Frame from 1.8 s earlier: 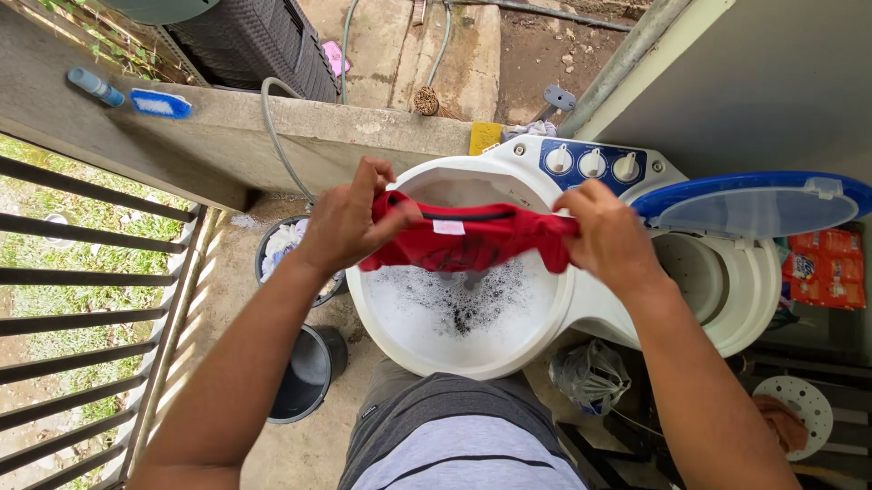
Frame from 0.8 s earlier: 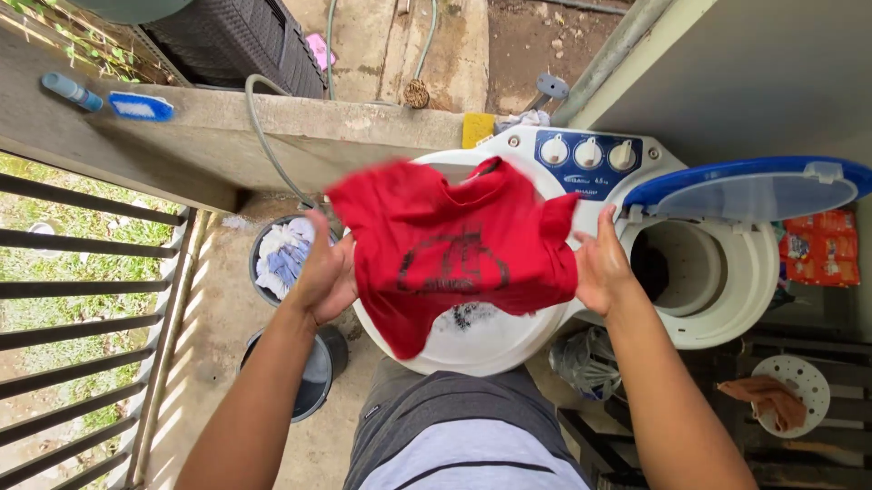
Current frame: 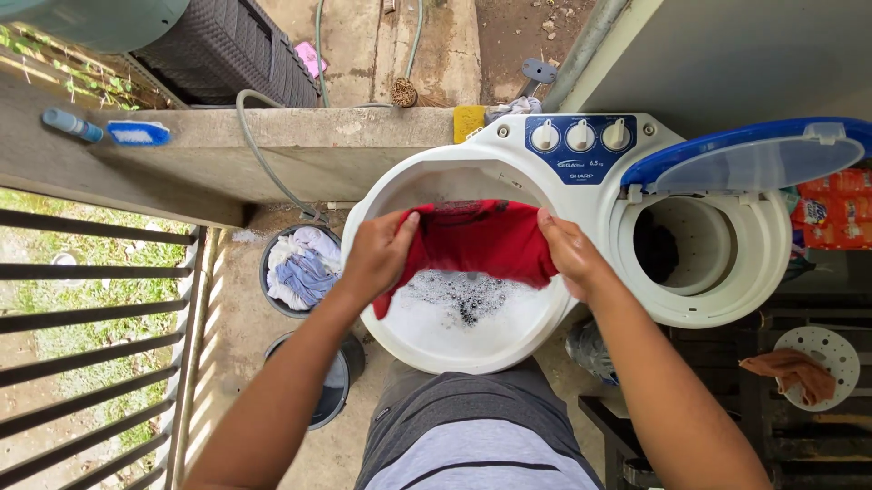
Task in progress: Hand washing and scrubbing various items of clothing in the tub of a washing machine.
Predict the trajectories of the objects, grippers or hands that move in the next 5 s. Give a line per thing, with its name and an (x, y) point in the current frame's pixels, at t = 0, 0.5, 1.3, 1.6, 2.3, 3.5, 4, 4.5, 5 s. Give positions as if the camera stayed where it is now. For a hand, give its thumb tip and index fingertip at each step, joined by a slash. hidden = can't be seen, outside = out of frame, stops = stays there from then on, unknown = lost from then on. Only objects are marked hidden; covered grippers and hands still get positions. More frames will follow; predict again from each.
red printed T-shirt: (470, 242) (605, 254) (682, 241) (660, 243) (650, 256) (660, 255) stops
black shorts: hidden hidden hidden hidden hidden hidden (453, 280) (443, 253) (458, 261)
left hand: (418, 220)/(423, 210) (567, 244)/(582, 232) (615, 268)/(602, 259) (672, 264)/(678, 251) (670, 256)/(674, 243) (399, 264)/(392, 266) (409, 273)/(400, 274) (411, 280)/(396, 282) (409, 280)/(398, 283)
right hand: (541, 210)/(516, 223) (662, 246)/(631, 225) (714, 268)/(740, 260) (647, 253)/(677, 244) (634, 225)/(640, 229) (433, 288)/(441, 284) (454, 266)/(453, 268) (456, 238)/(467, 215) (484, 280)/(498, 286)

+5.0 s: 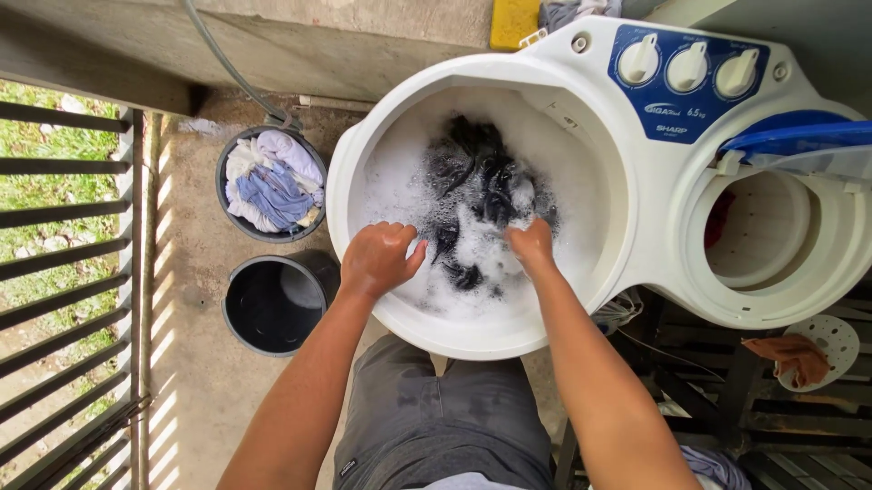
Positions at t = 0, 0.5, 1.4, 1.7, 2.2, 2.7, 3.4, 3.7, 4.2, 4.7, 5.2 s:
black shorts: (477, 201) (527, 223) (516, 223) (510, 211) (510, 225) (517, 239) (525, 232) (497, 215) (501, 202) (561, 261) (520, 256)
left hand: (422, 243)/(407, 244) (462, 214)/(460, 186) (497, 214)/(504, 188) (490, 206)/(494, 172) (439, 179)/(426, 126) (527, 225)/(549, 191) (471, 273)/(477, 249) (472, 241)/(473, 239) (461, 240)/(466, 224) (509, 283)/(504, 241) (494, 217)/(485, 216)
right hand: (505, 231)/(519, 237) (557, 274)/(567, 233) (540, 244)/(560, 224) (548, 235)/(568, 225) (608, 259)/(641, 257) (483, 267)/(562, 195) (592, 203)/(593, 186) (503, 211)/(530, 169) (531, 251)/(529, 270) (649, 246)/(643, 260) (549, 287)/(553, 277)

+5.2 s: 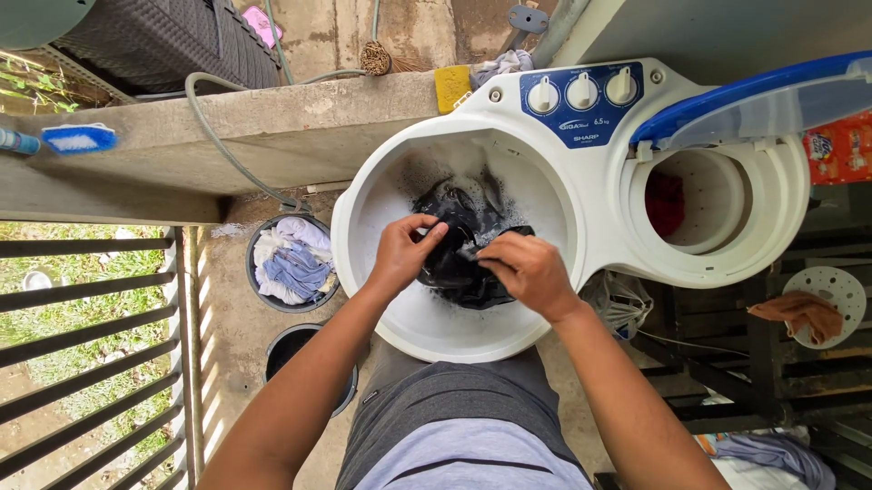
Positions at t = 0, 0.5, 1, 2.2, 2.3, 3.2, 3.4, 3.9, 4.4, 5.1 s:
black shorts: (466, 248) (454, 239) (452, 242) (467, 229) (469, 228) (451, 258) (447, 237) (430, 211) (439, 235) (478, 229)
left hand: (443, 227)/(440, 229) (462, 253)/(466, 259) (463, 255)/(460, 250) (446, 254)/(450, 247) (450, 260)/(453, 248) (408, 269)/(408, 261) (398, 261)/(403, 249) (377, 233)/(385, 193) (375, 258)/(374, 256) (405, 225)/(393, 224)
right hand: (486, 260)/(485, 251) (471, 259)/(472, 257) (475, 265)/(477, 229) (510, 247)/(512, 247) (508, 246)/(519, 231) (481, 263)/(481, 240) (492, 251)/(495, 235) (483, 238)/(483, 210) (484, 234)/(508, 240) (559, 217)/(572, 204)

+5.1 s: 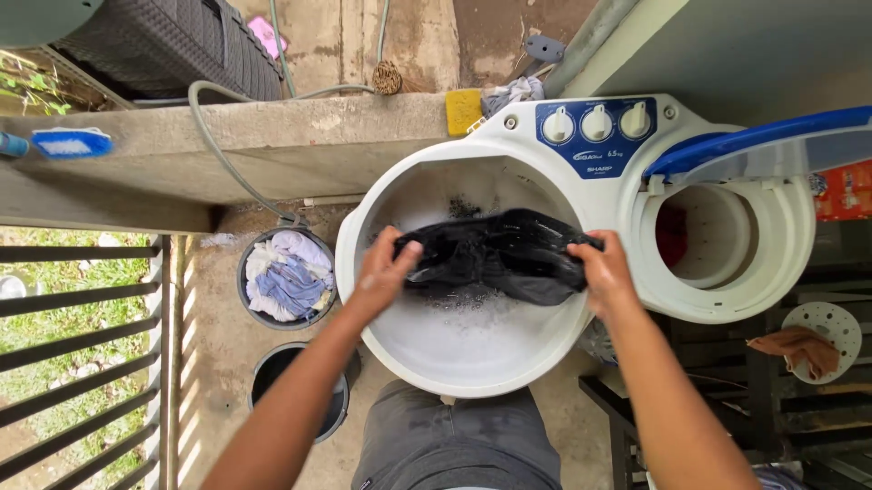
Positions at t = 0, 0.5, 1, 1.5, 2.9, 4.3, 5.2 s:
black shorts: (493, 256) (485, 262) (449, 256) (437, 272) (449, 257) (478, 246) (490, 252)
left hand: (422, 251)/(408, 248) (449, 289)/(457, 270) (457, 278)/(435, 244) (407, 274)/(422, 260) (483, 245)/(456, 210) (420, 213)/(439, 207) (446, 220)/(452, 181)
right hand: (572, 247)/(585, 234) (508, 279)/(518, 208) (458, 284)/(469, 235) (505, 232)/(459, 246) (445, 299)/(438, 280) (522, 251)/(517, 247) (560, 228)/(547, 202)

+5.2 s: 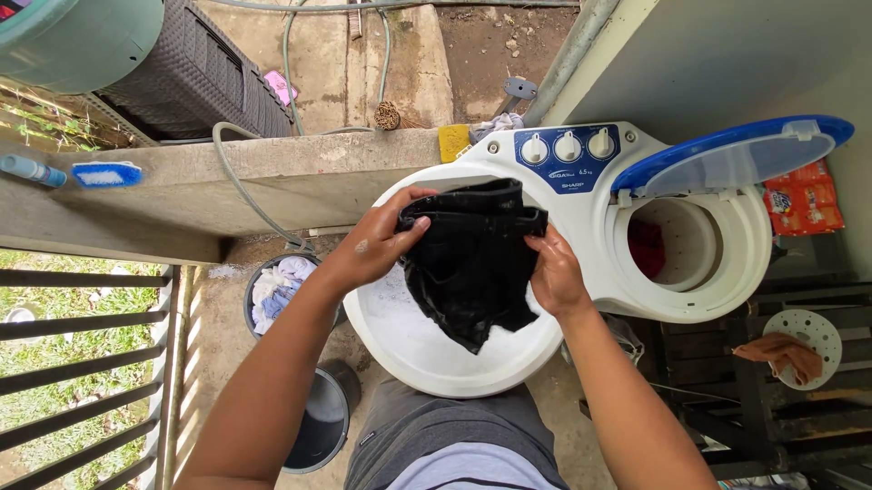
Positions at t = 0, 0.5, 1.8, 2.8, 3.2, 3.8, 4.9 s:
black shorts: (471, 259) (474, 267) (653, 248) (643, 231) (639, 225) (649, 244) (649, 244)
left hand: (429, 226)/(434, 194) (446, 282)/(430, 190) (612, 254)/(633, 222) (631, 267)/(628, 249) (642, 262)/(631, 250) (419, 287)/(422, 277) (395, 312)/(388, 315)
right hand: (533, 237)/(521, 215) (505, 276)/(536, 205) (675, 252)/(680, 235) (609, 264)/(613, 247) (643, 254)/(643, 241) (470, 279)/(480, 261) (482, 272)/(478, 273)

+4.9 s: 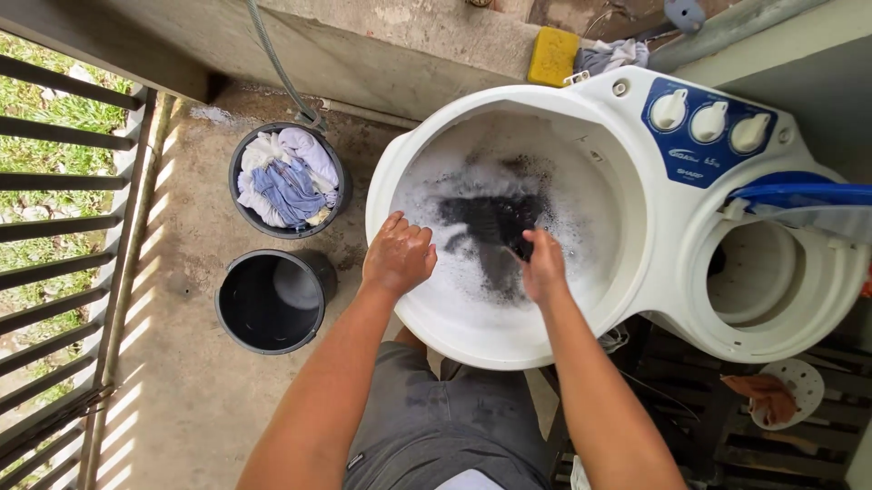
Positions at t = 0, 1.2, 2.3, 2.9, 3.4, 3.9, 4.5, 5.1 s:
dark grey-black garment: (496, 231) (502, 264) (541, 242) (535, 223) (528, 236) (511, 246) (544, 252) (529, 245)
left hand: (432, 246)/(422, 246) (422, 245)/(416, 245) (483, 213)/(485, 220) (558, 273)/(580, 259) (490, 311)/(503, 288) (530, 237)/(531, 213) (482, 240)/(473, 243) (407, 197)/(436, 195)
right hand: (531, 234)/(527, 233) (481, 262)/(482, 249) (604, 241)/(619, 225) (503, 237)/(499, 223) (512, 222)/(523, 193) (525, 266)/(564, 244) (592, 240)/(592, 223) (660, 293)/(658, 292)

